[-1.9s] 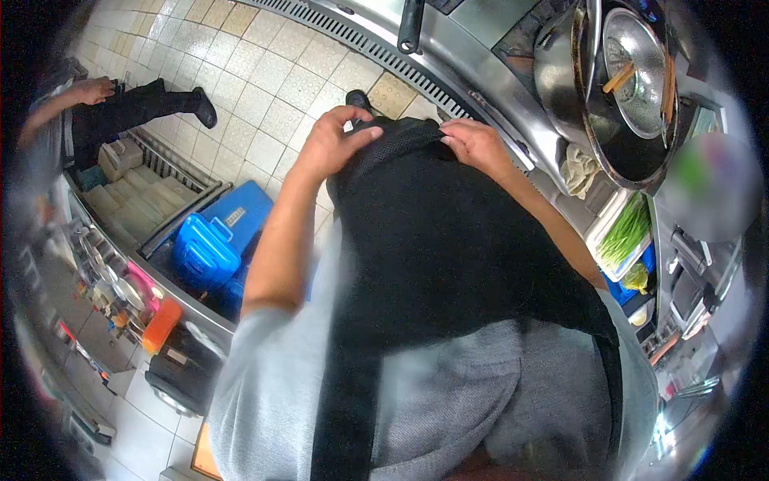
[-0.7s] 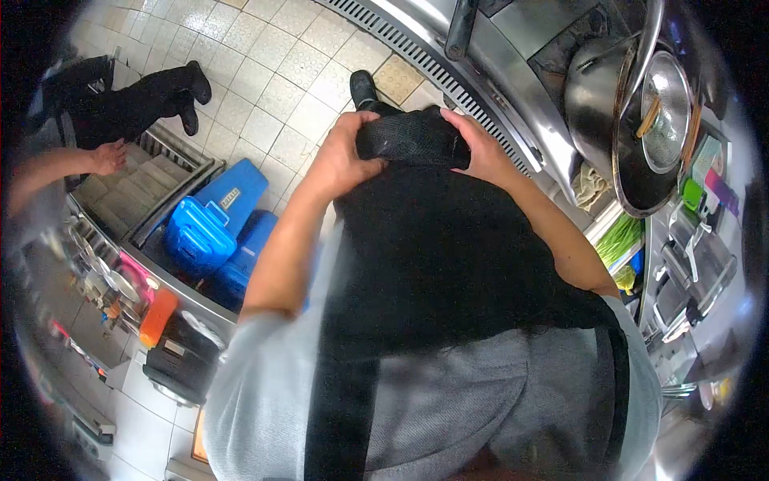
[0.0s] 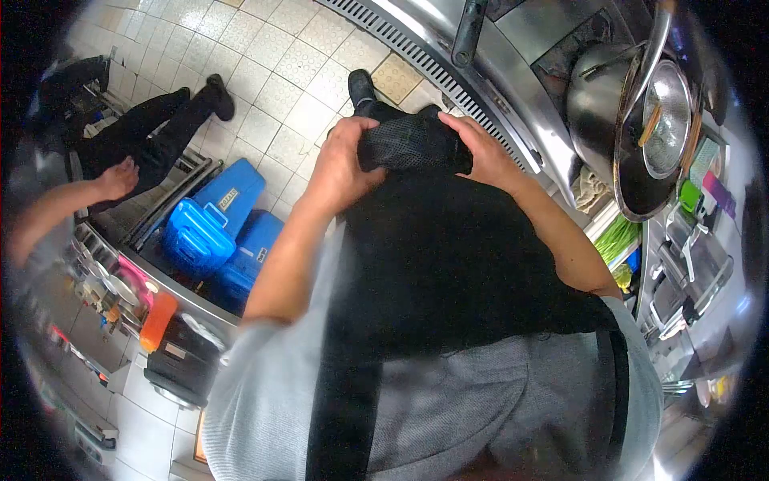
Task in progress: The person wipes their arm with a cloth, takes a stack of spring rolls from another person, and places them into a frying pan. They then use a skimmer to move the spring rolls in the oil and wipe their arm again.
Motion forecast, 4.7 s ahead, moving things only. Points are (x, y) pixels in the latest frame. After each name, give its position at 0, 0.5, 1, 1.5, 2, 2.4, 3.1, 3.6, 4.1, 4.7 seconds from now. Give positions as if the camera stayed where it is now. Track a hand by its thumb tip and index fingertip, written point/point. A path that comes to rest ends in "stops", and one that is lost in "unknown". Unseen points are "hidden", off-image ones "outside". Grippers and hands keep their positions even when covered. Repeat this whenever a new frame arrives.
wire skimmer with wooden handle: (698, 113) (698, 113) (698, 113) (698, 113) (698, 113) (698, 113) (724, 133) (736, 173) (719, 132) hidden
right hand: (451, 169)/(441, 112) (454, 176)/(441, 117) (451, 176)/(444, 118) (451, 174)/(443, 116) (440, 162)/(444, 120) (591, 167)/(601, 119) (698, 176)/(711, 164) (710, 195)/(712, 185) (717, 163)/(712, 155) (722, 169)/(718, 167)

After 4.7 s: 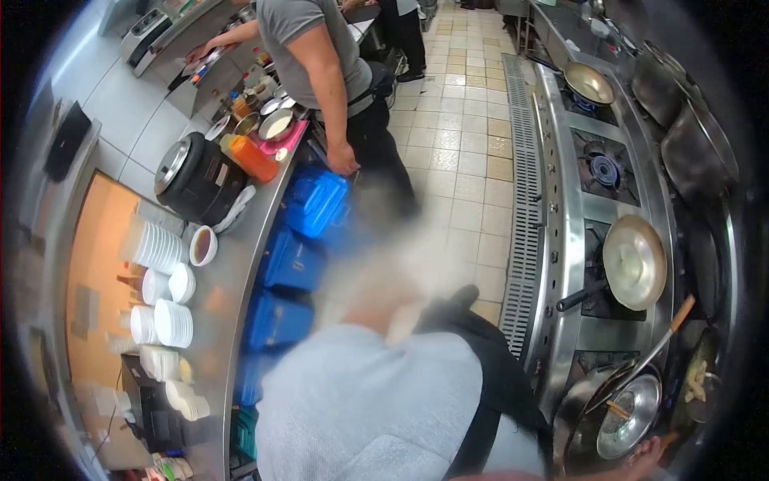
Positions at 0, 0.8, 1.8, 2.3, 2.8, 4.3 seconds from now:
wire skimmer with wooden handle: (680, 428) hidden (674, 415) (692, 414) (698, 420) (688, 412)
left hand: (422, 294)/(410, 295) (428, 292)/(415, 290) (426, 293)/(421, 288) (431, 289)/(426, 288) (435, 295)/(429, 294) (433, 297)/(427, 294)
right hand: (660, 436)/(657, 438) (659, 437)/(661, 434) (656, 430)/(657, 430) (662, 434)/(667, 430) (661, 434)/(674, 429) (659, 426)/(666, 422)

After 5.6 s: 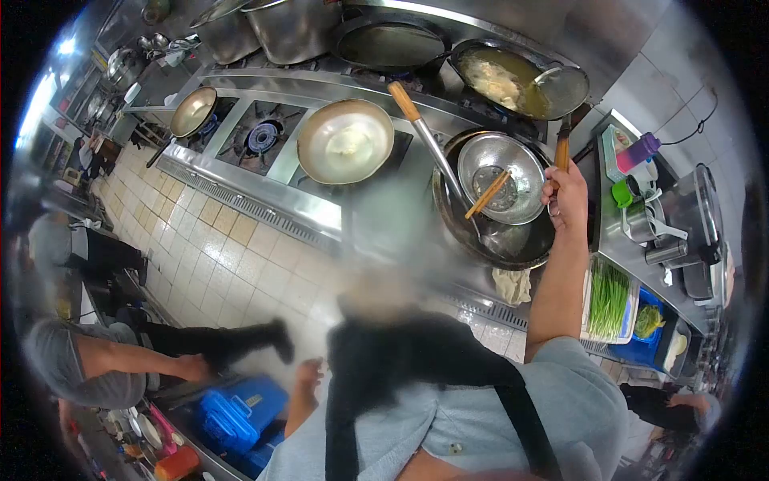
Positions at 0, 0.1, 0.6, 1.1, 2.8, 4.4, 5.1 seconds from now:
wire skimmer with wooden handle: (565, 121) (553, 121) (525, 116) (528, 123) hidden (544, 132) (544, 132)
left hand: (322, 358)/(321, 358) (321, 356)/(320, 356) (320, 358)/(320, 358) (332, 368)/(332, 353) (273, 360)/(274, 363) (207, 252)/(210, 249) (233, 190)/(238, 194)
right hand: (552, 166)/(554, 160) (550, 161)/(550, 159) (539, 139)/(534, 140) (550, 138)/(531, 133) (137, 244)/(113, 259) (228, 196)/(241, 201) (244, 296)/(247, 303)

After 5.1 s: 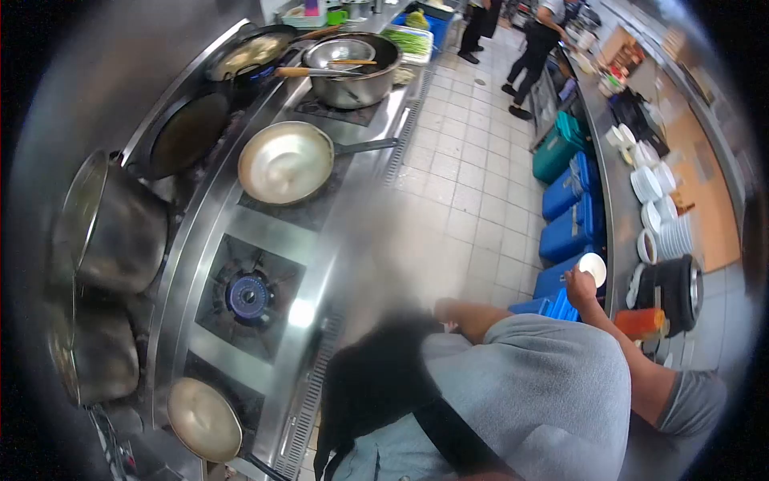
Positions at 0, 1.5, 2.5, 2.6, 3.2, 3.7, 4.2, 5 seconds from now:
left hand: (307, 363)/(310, 362) (383, 267)/(375, 263) (437, 175)/(426, 183) (444, 157)/(433, 164) (534, 120)/(531, 121) (609, 128)/(610, 129) (644, 148)/(646, 150) (645, 157)/(645, 160)
right hand: (434, 316)/(440, 316) (468, 257)/(468, 263) (516, 204)/(515, 208) (528, 199)/(526, 206) (518, 256)/(516, 264) (566, 236)/(564, 240) (548, 228)/(543, 233) (535, 187)/(529, 193)

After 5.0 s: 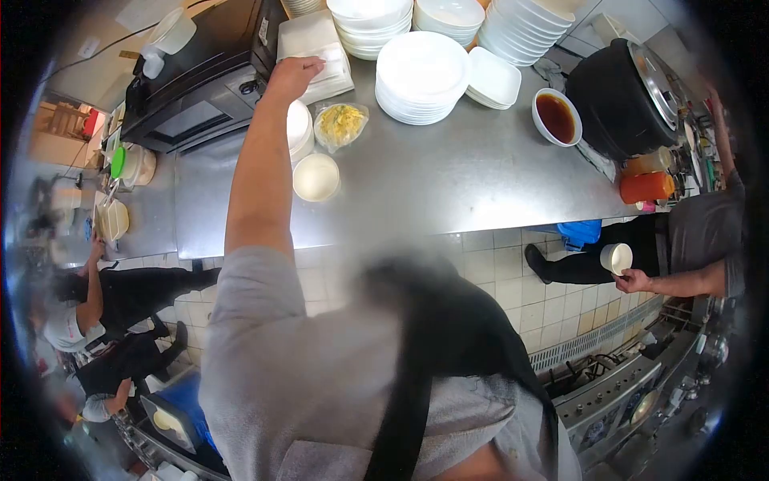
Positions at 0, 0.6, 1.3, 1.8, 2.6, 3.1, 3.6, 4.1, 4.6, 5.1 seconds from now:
white paper napkin: (320, 67) (314, 66) hidden hidden hidden hidden hidden outside hidden hidden
left hand: (321, 64)/(321, 59) (313, 57)/(314, 53) outside outside outside outside outside outside outside outside
right hand: (497, 330)/(498, 327) (491, 356)/(490, 351) (400, 380)/(398, 376) (379, 413)/(379, 409) (380, 407)/(376, 403) (397, 417)/(395, 412) (388, 417)/(385, 413) (398, 417)/(395, 413) stops

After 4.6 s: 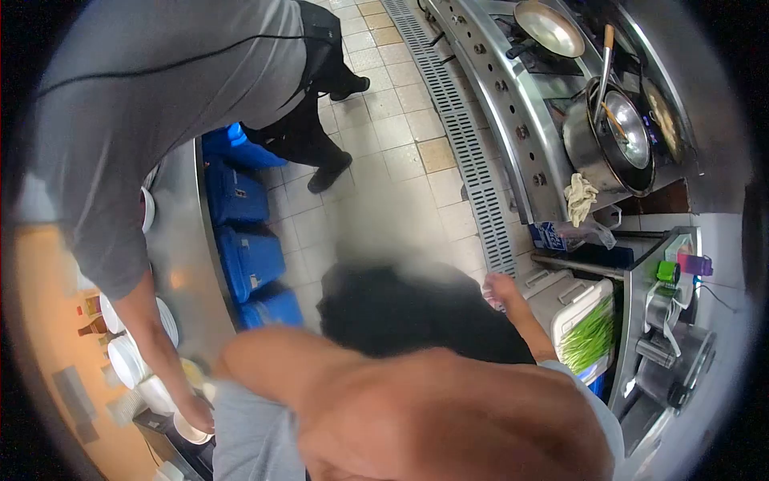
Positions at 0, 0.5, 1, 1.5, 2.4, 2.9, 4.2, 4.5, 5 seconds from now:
left hand: outside outside outside outside outside outside/(365, 475) (129, 446)/(147, 430) outside unknown
right hand: (485, 277)/(482, 276) (486, 274)/(483, 272) (484, 276)/(482, 277) (484, 277)/(481, 277) (482, 273)/(480, 271) (481, 277)/(479, 275) (444, 303)/(443, 299) (456, 305)/(456, 301) (481, 310)/(479, 310)

